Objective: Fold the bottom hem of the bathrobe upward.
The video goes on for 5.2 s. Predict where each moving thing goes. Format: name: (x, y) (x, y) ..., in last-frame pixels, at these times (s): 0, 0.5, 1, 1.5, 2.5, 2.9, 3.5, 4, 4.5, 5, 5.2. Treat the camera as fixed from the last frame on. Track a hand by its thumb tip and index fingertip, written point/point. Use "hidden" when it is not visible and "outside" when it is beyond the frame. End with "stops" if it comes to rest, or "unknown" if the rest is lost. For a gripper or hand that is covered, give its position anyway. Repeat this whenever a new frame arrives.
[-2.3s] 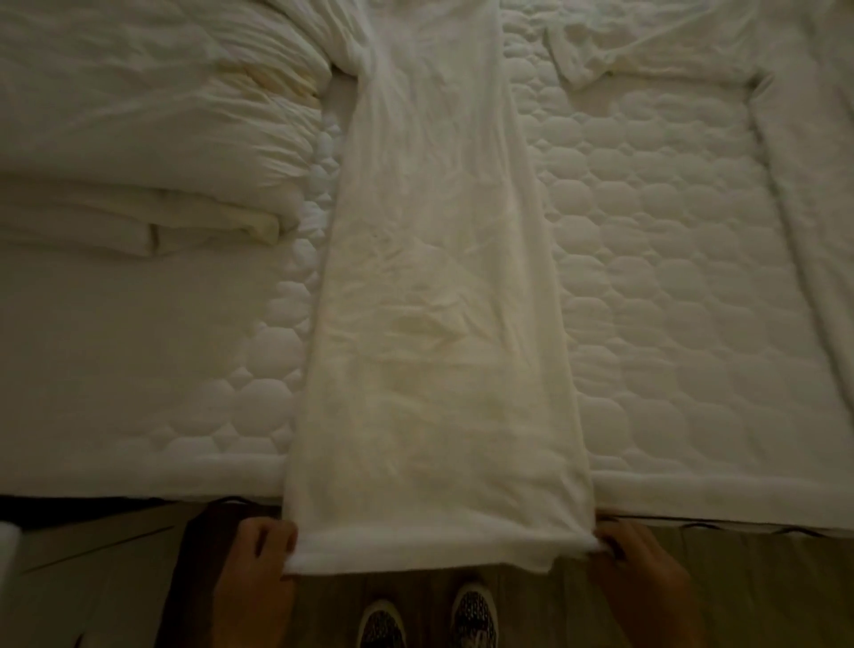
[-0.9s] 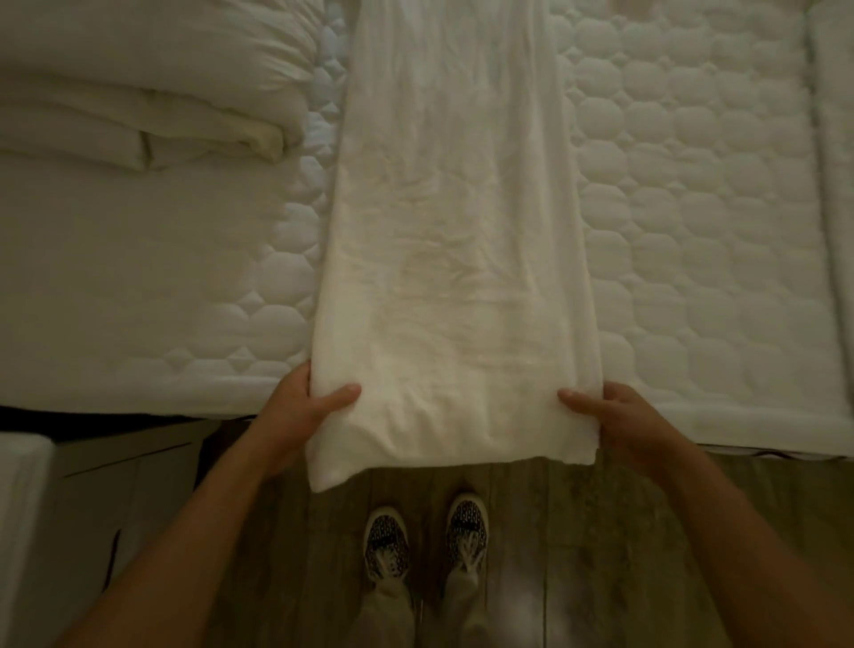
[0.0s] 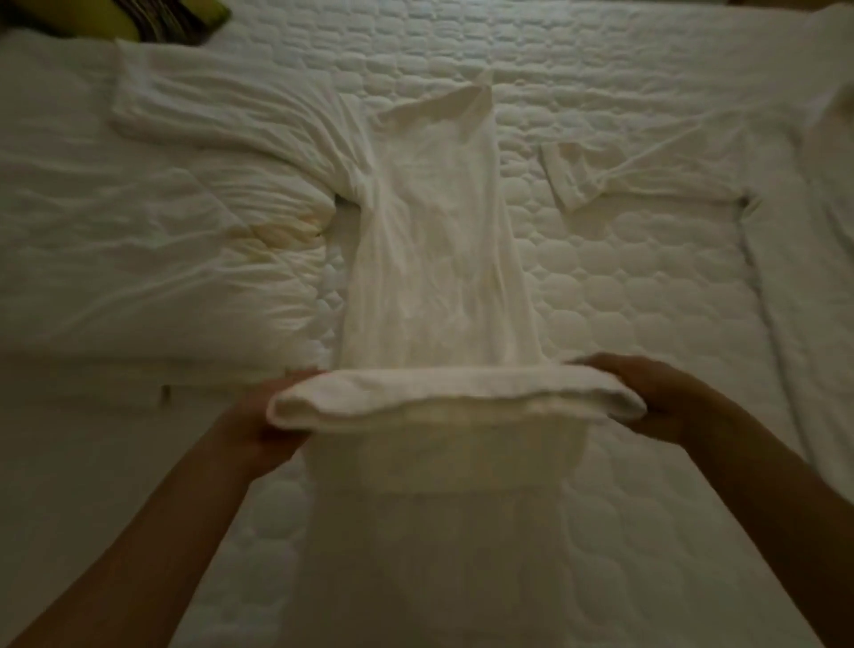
white bathrobe: (438, 314) (438, 279) (436, 285) (435, 294) (433, 297) (434, 295) (423, 235) (407, 204) (427, 212) stops
left hand: (344, 377)/(340, 374) (378, 353)/(354, 356) (386, 379)/(376, 383) (368, 343)/(358, 343) (402, 353)/(388, 321) (359, 395)/(334, 361) (319, 207)/(306, 199) (183, 80)/(179, 92) (477, 114)/(460, 87) (397, 193)/(399, 152) (364, 189)/(372, 144)
right hand: (581, 362)/(563, 374) (499, 340)/(522, 352) (512, 380)/(523, 377) (514, 354)/(517, 356) (471, 352)/(492, 314) (495, 392)/(519, 356) (441, 294)/(457, 261) (433, 233)/(457, 206) (434, 235)/(457, 209) (433, 230)/(463, 201) (468, 191)/(480, 158)

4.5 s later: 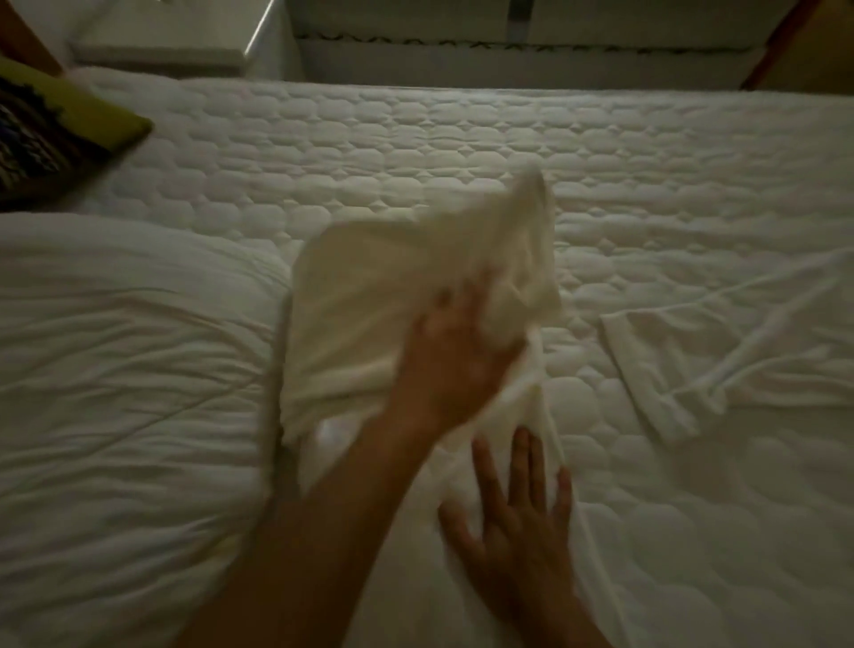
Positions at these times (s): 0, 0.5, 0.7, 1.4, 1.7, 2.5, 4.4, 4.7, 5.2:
white bathrobe: (434, 468) (431, 471) (431, 472) (426, 463) (425, 435) (426, 477) (445, 457) (435, 365) (432, 372)
left hand: (522, 336)/(485, 277) (382, 436)/(384, 357) (326, 427)/(338, 349) (366, 331)/(351, 315) (393, 341)/(352, 278) (413, 419)/(398, 335) (197, 341)/(268, 353) (362, 334)/(342, 298) (425, 289)/(415, 240)
right hand: (448, 508)/(482, 442) (446, 508)/(493, 436) (502, 423)/(519, 370) (464, 351)/(471, 322) (434, 342)/(473, 278) (442, 408)/(452, 330) (667, 357)/(600, 355) (514, 304)/(556, 277) (442, 284)/(467, 231)

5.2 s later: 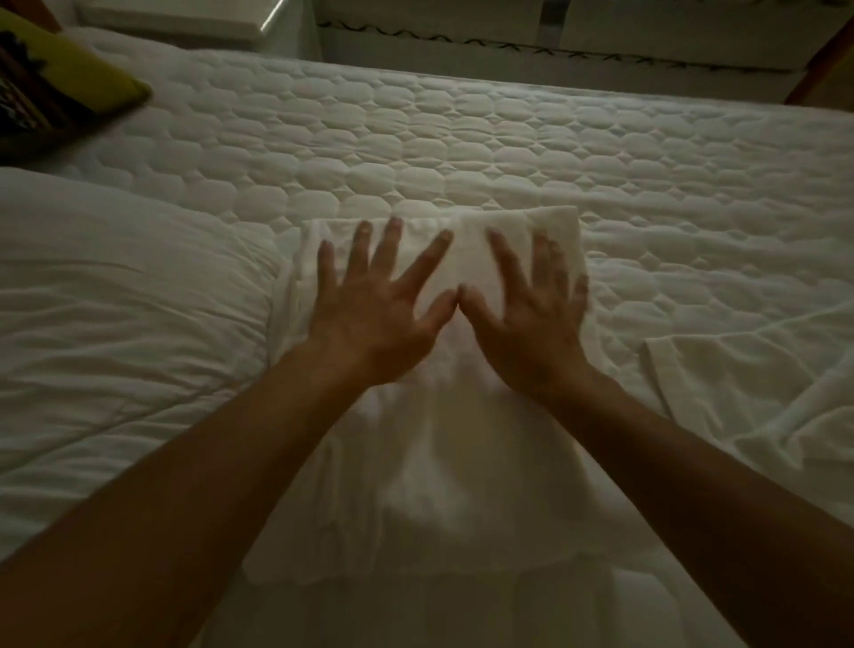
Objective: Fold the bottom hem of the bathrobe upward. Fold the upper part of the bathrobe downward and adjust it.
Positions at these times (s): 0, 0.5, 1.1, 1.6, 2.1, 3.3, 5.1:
white bathrobe: (447, 394) (449, 383) (445, 402) (446, 439) outside outside hidden
left hand: (446, 292)/(437, 233) (437, 309)/(418, 262) (360, 423)/(266, 388) (326, 423)/(324, 422) outside/(267, 565) outside/(266, 610) outside
right hand: (467, 288)/(500, 226) (476, 296)/(511, 254) (565, 439)/(595, 425) (573, 438)/(570, 430) outside/(647, 585) outside outside

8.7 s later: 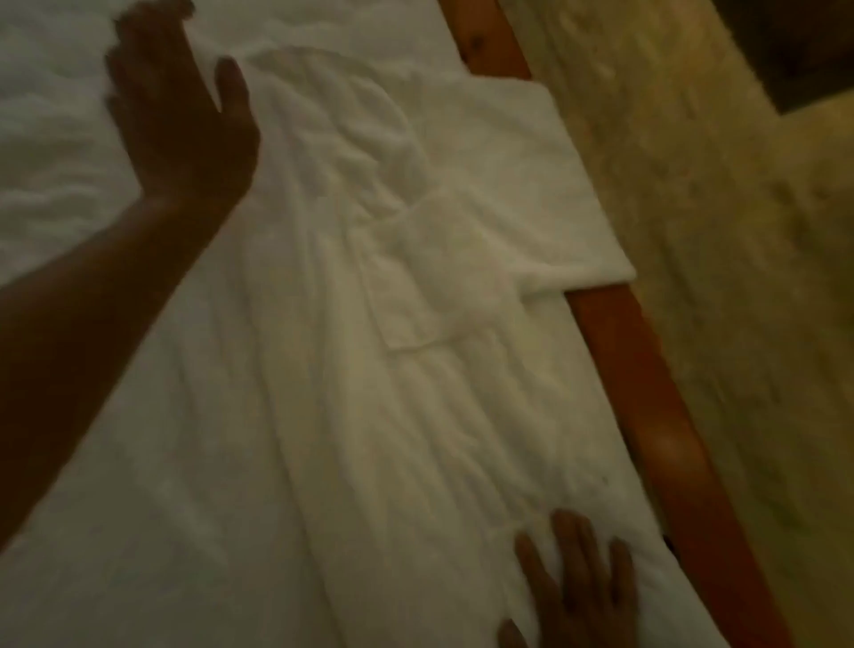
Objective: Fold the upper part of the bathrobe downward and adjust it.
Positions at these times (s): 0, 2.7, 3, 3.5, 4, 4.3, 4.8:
white bathrobe: hidden (133, 429) outside outside outside outside outside

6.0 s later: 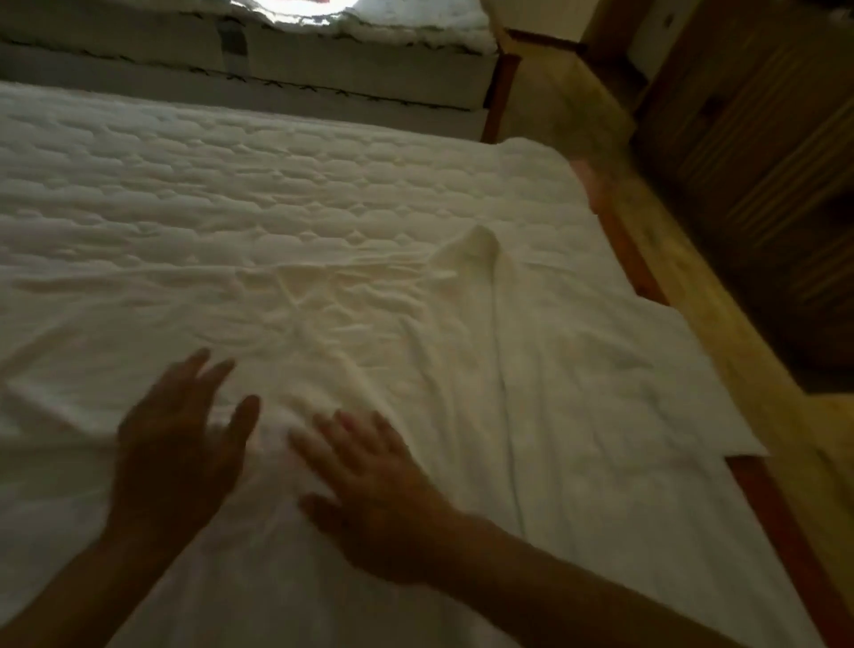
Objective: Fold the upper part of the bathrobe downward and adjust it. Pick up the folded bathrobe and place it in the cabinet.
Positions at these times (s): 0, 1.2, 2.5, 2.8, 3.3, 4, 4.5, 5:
white bathrobe: (460, 448) hidden (221, 396) (105, 341) (1, 372) (88, 335) (105, 324) (147, 341)
left hand: (249, 402)/(223, 371) (661, 408)/(653, 374) (173, 123)/(217, 173) outside outside outside outside outside

